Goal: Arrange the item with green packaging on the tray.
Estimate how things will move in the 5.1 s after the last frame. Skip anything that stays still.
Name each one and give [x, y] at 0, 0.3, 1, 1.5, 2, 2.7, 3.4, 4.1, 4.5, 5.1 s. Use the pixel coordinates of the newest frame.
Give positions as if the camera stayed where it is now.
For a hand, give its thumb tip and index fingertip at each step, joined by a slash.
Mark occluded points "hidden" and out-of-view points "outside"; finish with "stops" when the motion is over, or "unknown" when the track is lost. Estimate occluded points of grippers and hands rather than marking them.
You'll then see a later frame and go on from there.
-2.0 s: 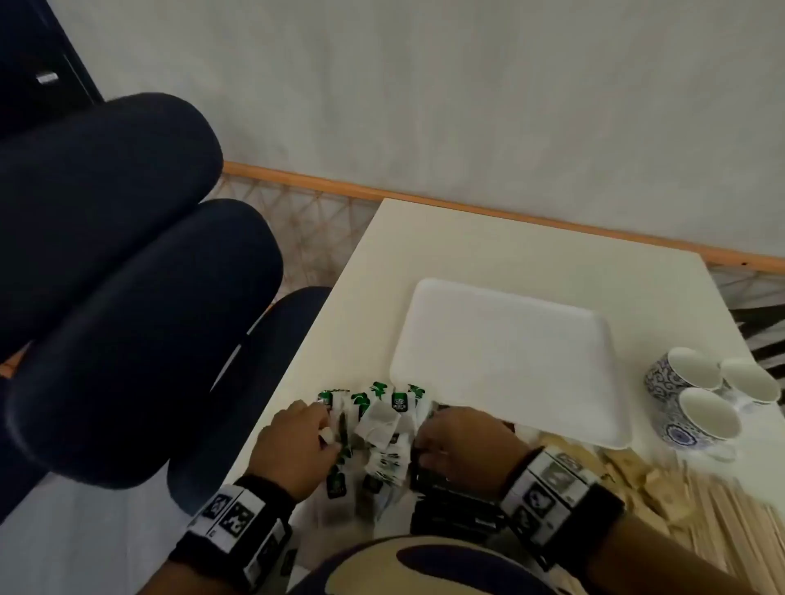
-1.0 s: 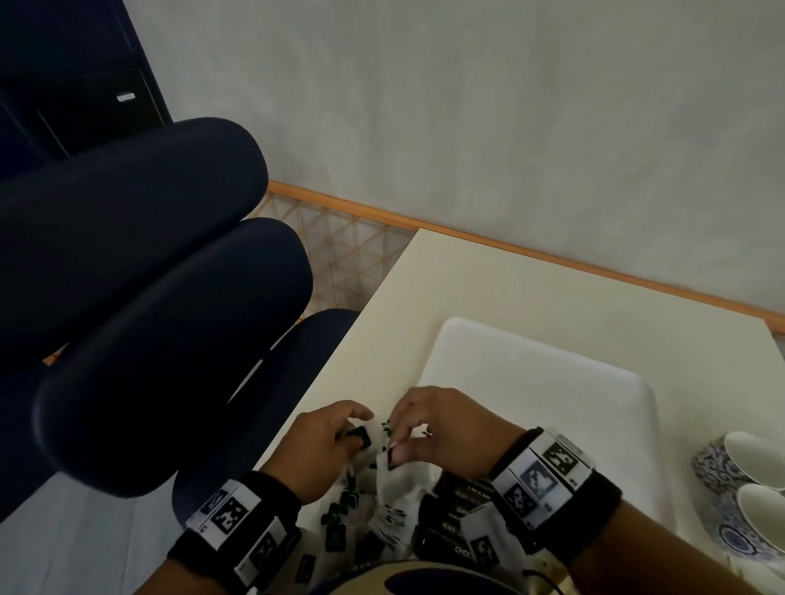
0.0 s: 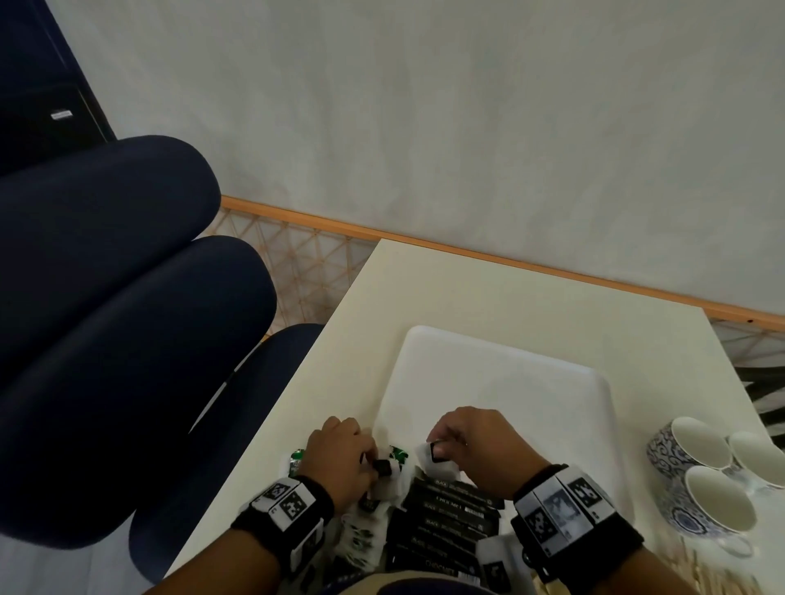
white tea bags with green tags: [435, 458] [409, 455] [409, 418] [410, 426] [445, 435] [445, 437] [431, 336] [426, 326] stops
left hand: [379, 464]/[377, 453] [383, 434]/[371, 437] [406, 430]/[408, 405] [391, 412]/[411, 415] [417, 411]/[437, 434] [443, 432]/[453, 442] [348, 452]/[353, 430] [335, 455]/[342, 423] [337, 451]/[345, 417] [335, 454]/[346, 433]
right hand: [435, 446]/[428, 448] [414, 450]/[415, 446] [416, 393]/[412, 400] [415, 410]/[423, 410] [441, 415]/[458, 416] [441, 431]/[438, 409] [435, 331]/[441, 337] [427, 322]/[431, 314] [433, 331]/[443, 307] [425, 343]/[439, 313]

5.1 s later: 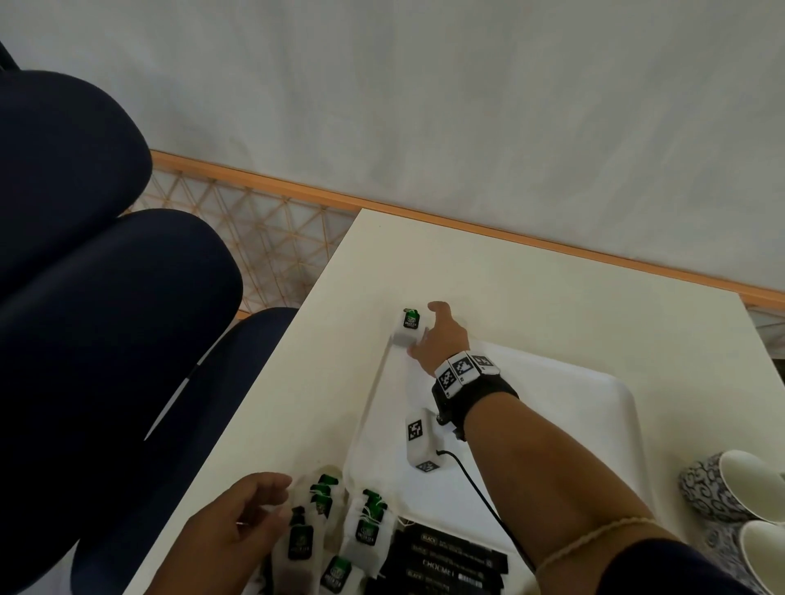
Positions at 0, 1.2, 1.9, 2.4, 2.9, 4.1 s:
white tea bags with green tags: hidden [353, 548] [363, 522] [350, 548] [407, 506] [345, 550]
left hand: [288, 521]/[301, 496] [360, 568]/[357, 542] [321, 521]/[313, 537] [346, 549]/[345, 543] [315, 571]/[308, 519] [330, 506]/[345, 463]
right hand: [412, 346]/[430, 307] [362, 538]/[367, 541] [372, 501]/[376, 508] [357, 509]/[359, 516] [411, 471]/[392, 462] [352, 504]/[350, 508]

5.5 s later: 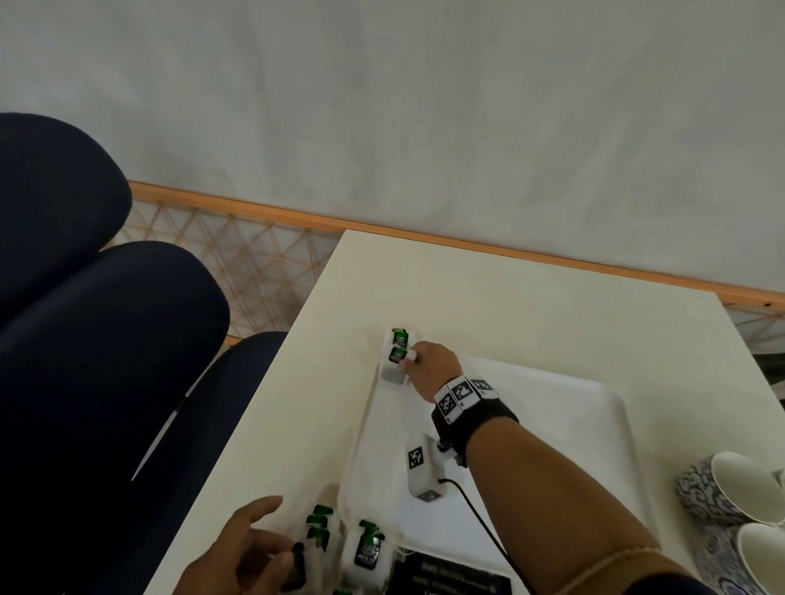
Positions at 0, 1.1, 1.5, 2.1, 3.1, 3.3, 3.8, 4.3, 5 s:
white tea bags with green tags: hidden hidden hidden [368, 558] [330, 589] [317, 572] [328, 549] [337, 558] [314, 559]
white tea bags with green tags: hidden hidden hidden hidden hidden hidden [280, 533] [277, 539] [261, 527]
left hand: [289, 571]/[293, 518] outside/[291, 528] outside/[288, 550] [307, 582]/[319, 574] outside/[321, 521] outside/[333, 533] [311, 565]/[313, 529] [310, 581]/[311, 529] [312, 555]/[308, 521]
right hand: [405, 357]/[410, 364] [394, 380]/[407, 351] [393, 379]/[410, 354] [373, 500]/[380, 483] [336, 577]/[337, 561] [320, 559]/[311, 540] [326, 549]/[320, 508] [339, 525]/[333, 519] [328, 546]/[330, 547]

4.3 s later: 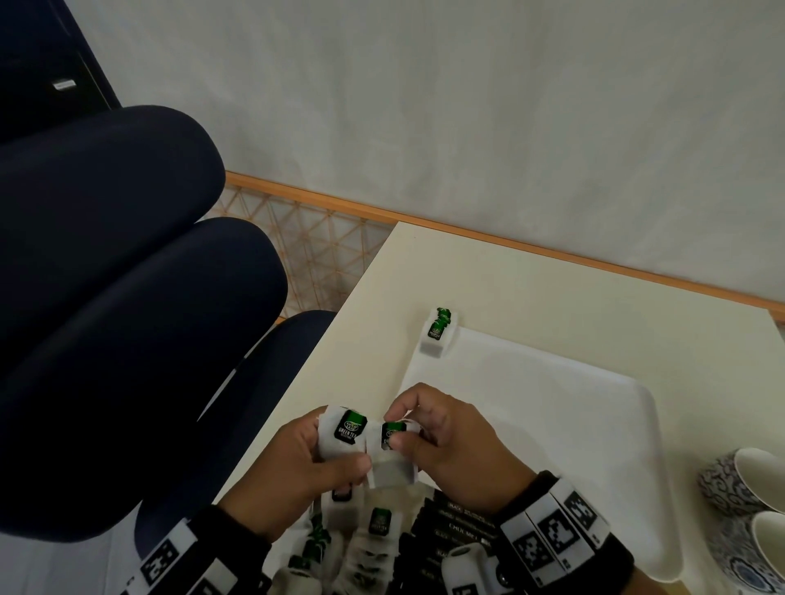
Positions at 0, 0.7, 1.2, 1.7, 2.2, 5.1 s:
white tea bags with green tags: [391, 451] [374, 448] [396, 441] [371, 449] [385, 431] [431, 349]
white tea bags with green tags: [343, 436] [332, 426] [347, 425] [349, 415] [368, 402] hidden
left hand: [369, 464]/[367, 438] [369, 453]/[367, 428] [348, 430]/[368, 419] [374, 447]/[373, 411] [376, 429]/[387, 402] unknown
right hand: [391, 434]/[389, 425] [384, 443]/[386, 442] [393, 432]/[390, 417] [375, 430]/[380, 426] [385, 412]/[389, 409] [434, 336]/[447, 327]

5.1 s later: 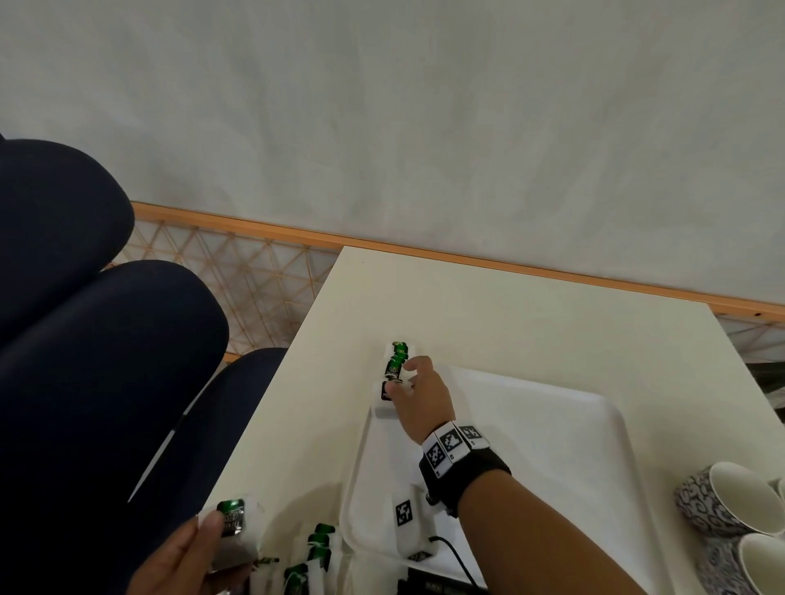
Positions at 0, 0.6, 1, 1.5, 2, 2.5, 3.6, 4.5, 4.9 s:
white tea bags with green tags: hidden hidden [243, 541] [298, 572] [364, 547] outside outside [322, 581] [315, 546]
right hand: [391, 379]/[405, 365] [388, 408]/[401, 380] [385, 417]/[402, 385] [292, 569]/[299, 551] [366, 530]/[364, 540] outside outside [328, 546]/[344, 550] [317, 547]/[328, 521]

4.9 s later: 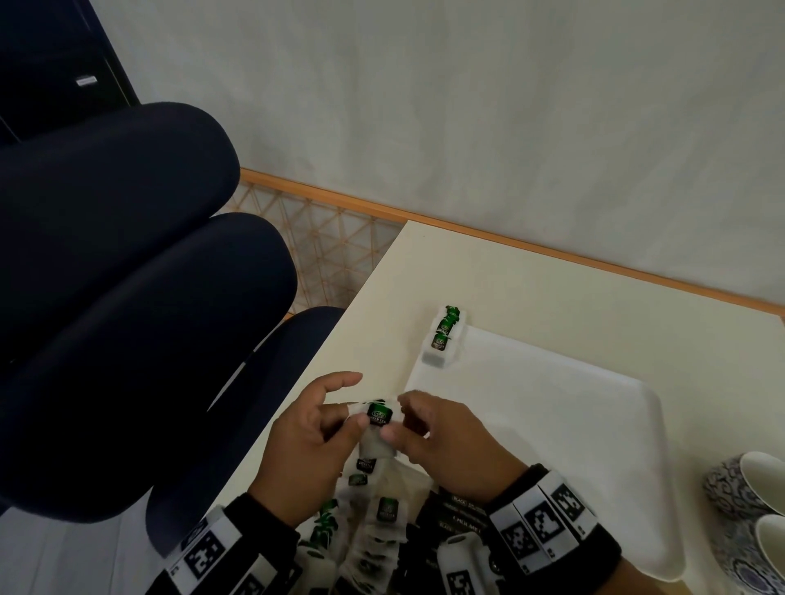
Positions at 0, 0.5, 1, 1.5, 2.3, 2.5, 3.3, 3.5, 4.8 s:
white tea bags with green tags: [377, 427] [405, 411] [429, 365] [433, 362] stops
white tea bags with green tags: hidden hidden hidden hidden hidden hidden [385, 529] [378, 530] [360, 469]
left hand: [370, 415]/[363, 378] [368, 426]/[360, 374] [331, 432]/[335, 404] [334, 435]/[336, 406] [336, 438]/[340, 412] [329, 450]/[337, 428] [340, 540]/[342, 527] [337, 536]/[342, 522] [376, 520]/[379, 476]
right hand: [379, 426]/[386, 416] [404, 407]/[412, 414] [429, 362]/[435, 369] [423, 381]/[449, 356] [428, 372]/[453, 353] [429, 381]/[457, 353] [389, 548]/[382, 510] [388, 512]/[385, 508] [368, 438]/[373, 441]

